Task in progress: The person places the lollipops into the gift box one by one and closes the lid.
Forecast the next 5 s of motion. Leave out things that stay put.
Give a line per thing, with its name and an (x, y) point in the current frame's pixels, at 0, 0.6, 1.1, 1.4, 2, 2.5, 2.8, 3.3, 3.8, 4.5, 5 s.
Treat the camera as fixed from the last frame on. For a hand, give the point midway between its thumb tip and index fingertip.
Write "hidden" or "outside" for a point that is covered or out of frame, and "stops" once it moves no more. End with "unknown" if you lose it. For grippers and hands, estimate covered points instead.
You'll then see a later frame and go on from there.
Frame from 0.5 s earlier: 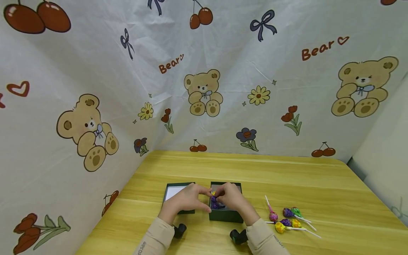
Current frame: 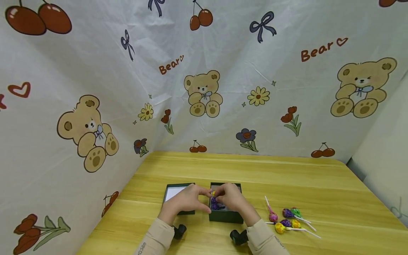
pink lollipop: (273, 217) (273, 217) (273, 217) (273, 217) (273, 217) (273, 217) (273, 217) (271, 216) (271, 215) (269, 207) (266, 196)
right hand: (218, 200) (224, 190) (232, 184) (240, 187) (261, 192) (272, 201) (273, 209) (273, 217) (272, 217) (270, 209) (266, 197)

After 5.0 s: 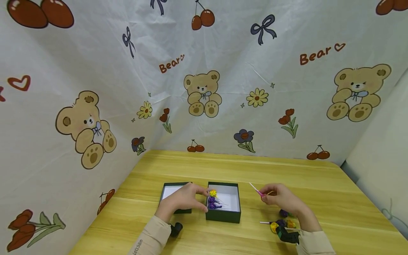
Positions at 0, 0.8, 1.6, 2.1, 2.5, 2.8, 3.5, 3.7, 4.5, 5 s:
pink lollipop: (264, 196) (259, 188) (249, 186) (242, 183) (233, 183) (225, 186) (216, 192) (215, 194) (212, 199) (211, 199)
right hand: (263, 197) (259, 186) (250, 184) (244, 183) (235, 185) (227, 187) (217, 193) (215, 195) (214, 200) (214, 200)

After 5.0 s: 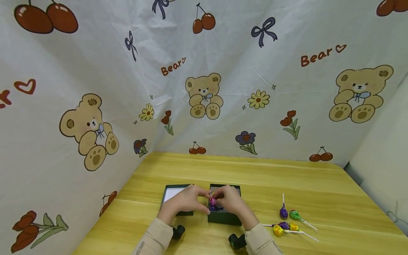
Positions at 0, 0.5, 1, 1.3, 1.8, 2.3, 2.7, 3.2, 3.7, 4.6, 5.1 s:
green lollipop: (295, 215) (295, 215) (295, 215) (295, 215) (295, 215) (295, 215) (295, 215) (293, 213) (292, 213) (291, 202) (289, 197)
right hand: (216, 202) (216, 201) (224, 189) (236, 188) (261, 187) (291, 194) (295, 203) (295, 210) (294, 212) (294, 201) (292, 197)

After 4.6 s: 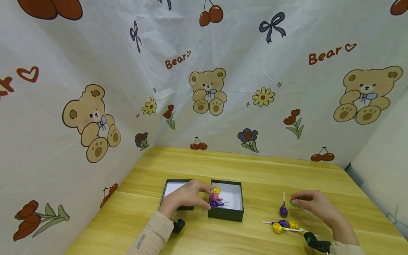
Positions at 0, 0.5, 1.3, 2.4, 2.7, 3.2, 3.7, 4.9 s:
green lollipop: (294, 202) (291, 197) (276, 188) (254, 185) (249, 183) (238, 183) (231, 185) (220, 186)
right hand: (296, 200) (294, 196) (278, 186) (258, 184) (252, 183) (240, 182) (234, 184) (223, 186)

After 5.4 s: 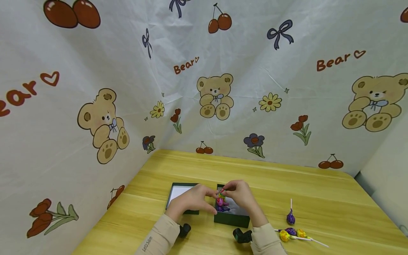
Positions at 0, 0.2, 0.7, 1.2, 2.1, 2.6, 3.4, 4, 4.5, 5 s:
right hand: (225, 193) (225, 193) (224, 194) (223, 195) (224, 195) (235, 187) (285, 193) (295, 213) (295, 219) (294, 220)

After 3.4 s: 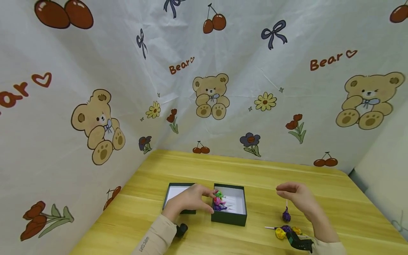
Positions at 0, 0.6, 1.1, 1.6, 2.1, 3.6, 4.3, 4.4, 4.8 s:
purple lollipop: (286, 215) (287, 216) (286, 215) (286, 214) (285, 210) (282, 198) (283, 194) stops
right hand: (281, 192) (291, 211) (290, 216) (289, 218) (288, 213) (284, 200) (285, 195) (285, 195) (284, 192)

